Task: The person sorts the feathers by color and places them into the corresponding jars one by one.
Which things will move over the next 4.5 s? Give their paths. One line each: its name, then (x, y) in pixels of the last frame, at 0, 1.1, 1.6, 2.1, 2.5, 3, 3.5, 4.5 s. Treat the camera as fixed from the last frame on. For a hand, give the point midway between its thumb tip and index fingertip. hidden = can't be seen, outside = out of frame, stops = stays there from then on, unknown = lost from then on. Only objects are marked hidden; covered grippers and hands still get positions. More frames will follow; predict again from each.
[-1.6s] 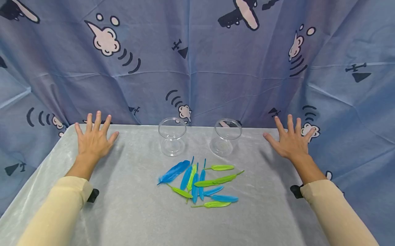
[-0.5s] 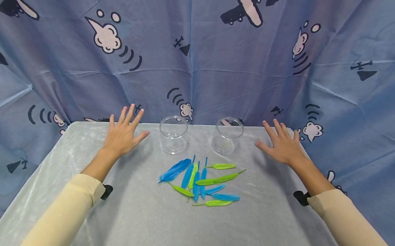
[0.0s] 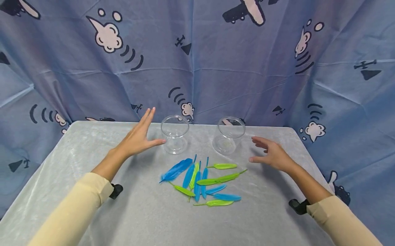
green feather: (223, 166) (223, 166) (223, 166) (222, 166) (222, 166) (221, 162) (220, 155) (208, 121)
left hand: (167, 124) (180, 122) (181, 126) unknown
right hand: (257, 148) (239, 162) (237, 163) (237, 164) (236, 163) (236, 157) (235, 148) (225, 116)

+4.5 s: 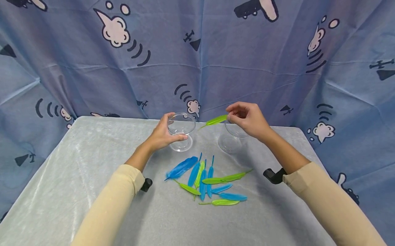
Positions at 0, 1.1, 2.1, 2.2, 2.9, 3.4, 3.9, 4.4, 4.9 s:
green feather: (216, 120) (192, 123) (182, 131) stops
right hand: (234, 115) (208, 116) (199, 122) (203, 123) (241, 136) (249, 152) (252, 163) (251, 172) (251, 169)

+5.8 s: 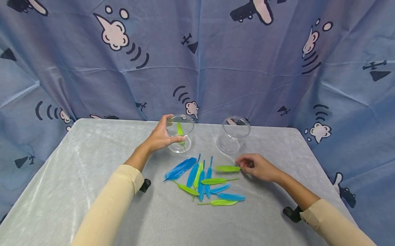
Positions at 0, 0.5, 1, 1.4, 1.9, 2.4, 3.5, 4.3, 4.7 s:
green feather: (229, 169) (222, 156) (215, 140) (208, 133) (203, 122) (194, 123) (176, 142) stops
right hand: (245, 166) (239, 152) (234, 136) (229, 127) (224, 117) (213, 116) (194, 124) (217, 144) (229, 161)

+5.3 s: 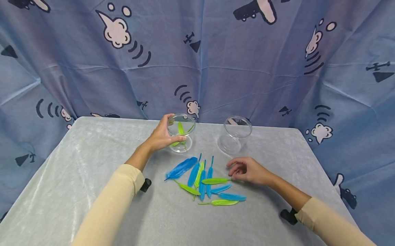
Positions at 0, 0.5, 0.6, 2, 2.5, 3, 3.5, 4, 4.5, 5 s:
green feather: (215, 181) (216, 181) (215, 181) (211, 159) (208, 142) (202, 127) (196, 124) (188, 125) (185, 130) (183, 131)
right hand: (236, 172) (236, 176) (236, 176) (233, 160) (228, 144) (223, 131) (218, 124) (208, 122) (201, 123) (195, 124)

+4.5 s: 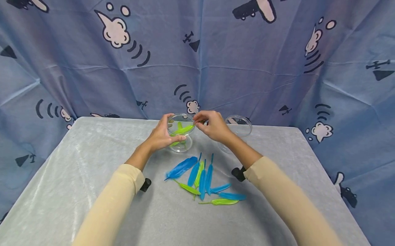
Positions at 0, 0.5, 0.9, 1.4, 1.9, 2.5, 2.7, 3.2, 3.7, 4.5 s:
green feather: (185, 130) (183, 131) (178, 140) stops
right hand: (201, 122) (195, 123) (195, 124) (204, 144) (216, 167) (219, 189) (219, 194) stops

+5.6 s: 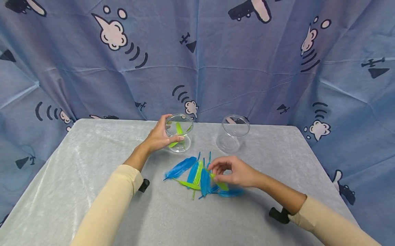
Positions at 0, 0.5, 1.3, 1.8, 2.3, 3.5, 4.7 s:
green feather: (220, 183) (207, 157) (196, 125) (190, 116) (184, 124) (183, 142) (183, 142)
right hand: (217, 174) (211, 149) (203, 118) (199, 109) (192, 119) (203, 128) (207, 159)

